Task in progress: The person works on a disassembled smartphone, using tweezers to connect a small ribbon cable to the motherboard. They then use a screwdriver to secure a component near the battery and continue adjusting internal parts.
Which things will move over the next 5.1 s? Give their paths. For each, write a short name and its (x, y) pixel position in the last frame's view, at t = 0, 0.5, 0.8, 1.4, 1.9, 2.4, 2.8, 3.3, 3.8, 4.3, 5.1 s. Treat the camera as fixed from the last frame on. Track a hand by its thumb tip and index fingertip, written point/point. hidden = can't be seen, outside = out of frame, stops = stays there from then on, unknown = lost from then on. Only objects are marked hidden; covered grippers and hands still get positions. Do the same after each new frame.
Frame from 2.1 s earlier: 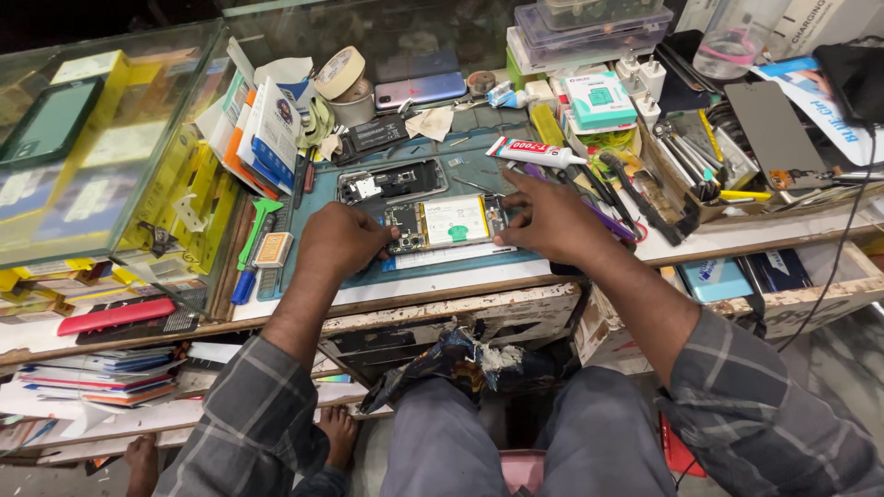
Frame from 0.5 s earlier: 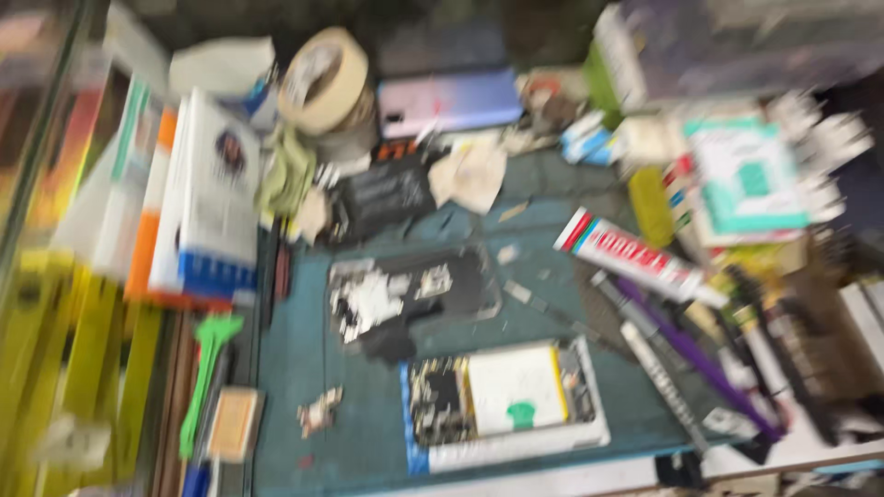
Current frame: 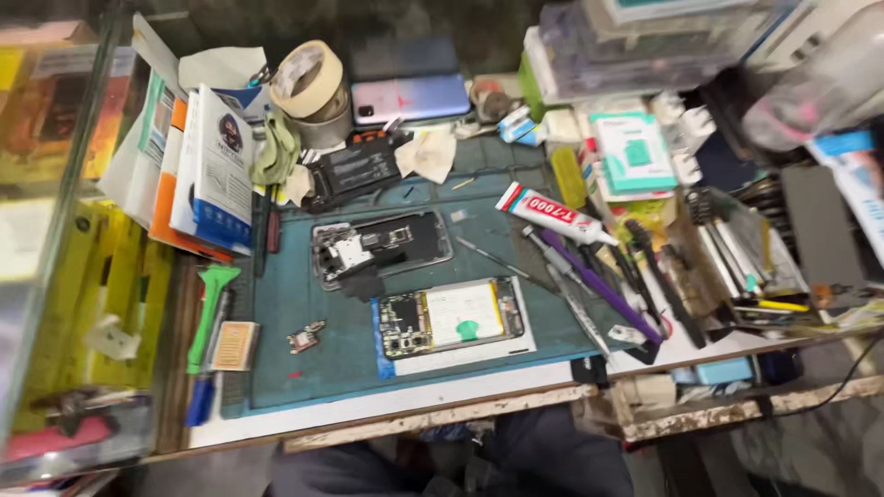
tiny red rubber piece: (294, 374) (294, 374) (294, 374) (381, 417) (469, 461) (509, 474) (513, 473) (509, 462) (519, 367) (531, 301) (518, 302)
left hand: (357, 434)/(357, 424) outside outside (282, 435)/(275, 430) (469, 496)/(469, 494) outside outside outside/(513, 495) (527, 411)/(520, 394) (515, 318)/(514, 305) (506, 301)/(509, 296)

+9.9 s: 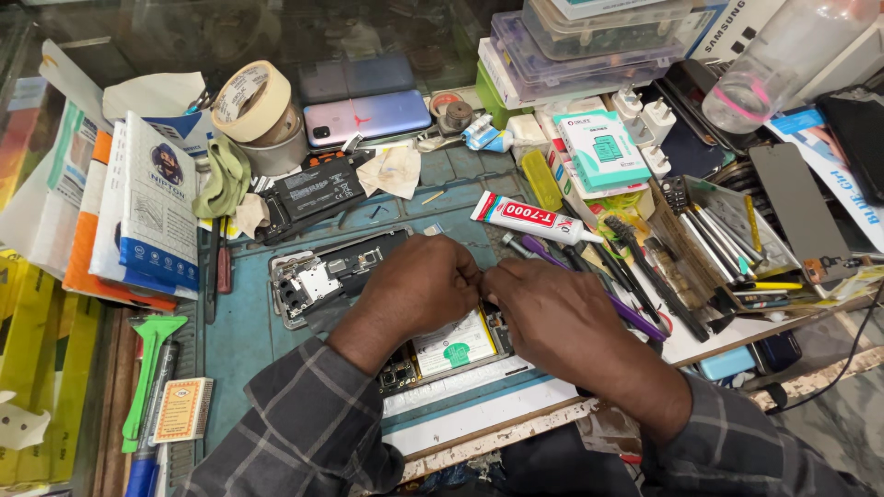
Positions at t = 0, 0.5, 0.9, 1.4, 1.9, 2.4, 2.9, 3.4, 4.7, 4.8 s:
metal tweezers: hidden hidden (592, 322) (594, 304) (597, 235) (561, 271) (557, 273) stops
left hand: (471, 295)/(470, 289) (467, 291)/(475, 290) (474, 279)/(474, 270) (468, 286)/(470, 281) (461, 311)/(471, 282) (465, 302)/(472, 292) stops
right hand: (503, 301)/(498, 294) (531, 279)/(527, 272) (583, 293)/(583, 281) (614, 327)/(598, 284) (576, 243)/(567, 242) (516, 290)/(520, 282) (510, 291)/(518, 286) stops

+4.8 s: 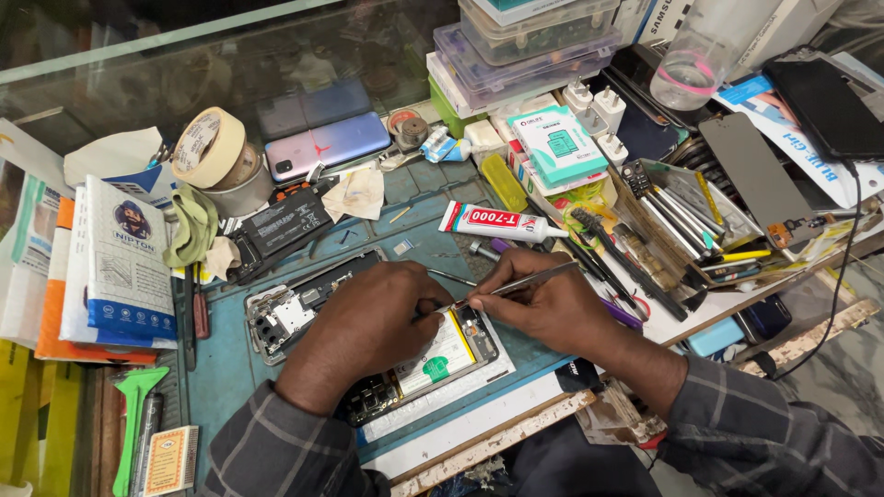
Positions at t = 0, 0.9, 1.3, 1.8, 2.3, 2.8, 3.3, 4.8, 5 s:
small circuit board: hidden hidden hidden hidden hidden hidden (241, 473) (241, 473) (248, 454)
metal tweezers: (522, 282) (529, 279) (530, 281) (576, 249) (521, 282) (524, 302) (530, 308) stops
left hand: (433, 326)/(446, 308) (436, 327)/(449, 307) (438, 326)/(449, 307) (437, 310)/(443, 292) (419, 289)/(418, 267) outside outside (263, 492)/(244, 457) (239, 475)/(231, 446)
right hand: (480, 304)/(487, 299) (483, 301)/(496, 296) (483, 303)/(496, 297) (535, 267)/(541, 264) (527, 314)/(534, 275) (517, 286)/(529, 269) (561, 318)/(560, 313) (555, 461)/(532, 461) (568, 441)/(534, 412)

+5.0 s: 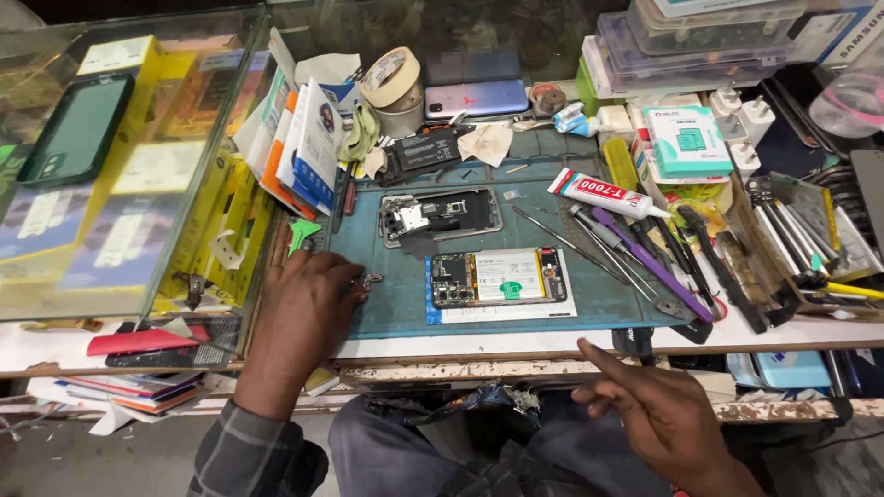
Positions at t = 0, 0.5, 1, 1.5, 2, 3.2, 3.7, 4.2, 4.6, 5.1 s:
small circuit board: (370, 280) (405, 291) (509, 362) (557, 366) (563, 375) (569, 352) (596, 268) (571, 266) stops
left hand: (359, 294)/(359, 274) (398, 310)/(391, 296) (501, 378)/(502, 352) (532, 385)/(538, 354) (541, 391)/(550, 361) (552, 341)/(551, 346) (536, 309)/(534, 290) (537, 315)/(531, 293) stops
right hand: (613, 390)/(591, 351) (599, 412)/(585, 388) (617, 402)/(593, 370) (606, 381)/(589, 357) (586, 392)/(581, 377) (599, 385)/(596, 369) (608, 297)/(608, 282) (584, 285)/(583, 270) stops

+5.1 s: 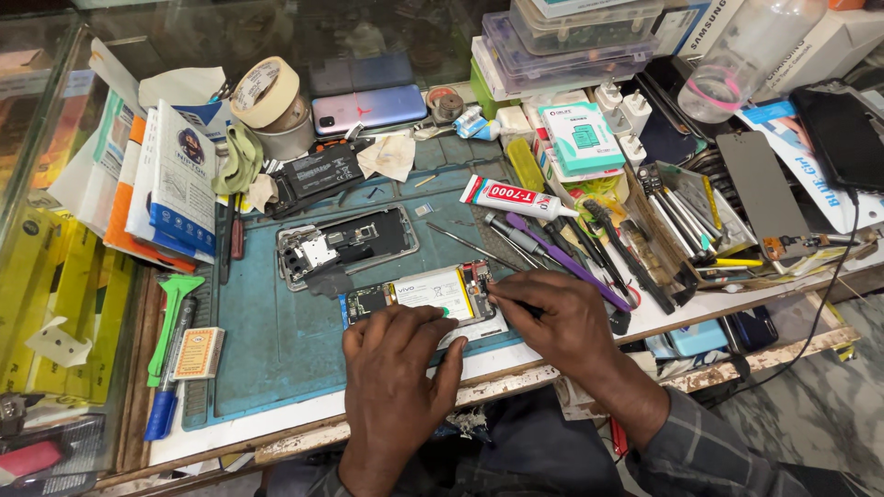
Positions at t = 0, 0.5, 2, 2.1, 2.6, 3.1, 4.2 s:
left hand: (459, 342)/(449, 324) (459, 341)/(448, 323) (457, 341)/(447, 323) (457, 342)/(446, 322) (456, 341)/(446, 321) (457, 342)/(445, 322) (475, 279)/(473, 269)

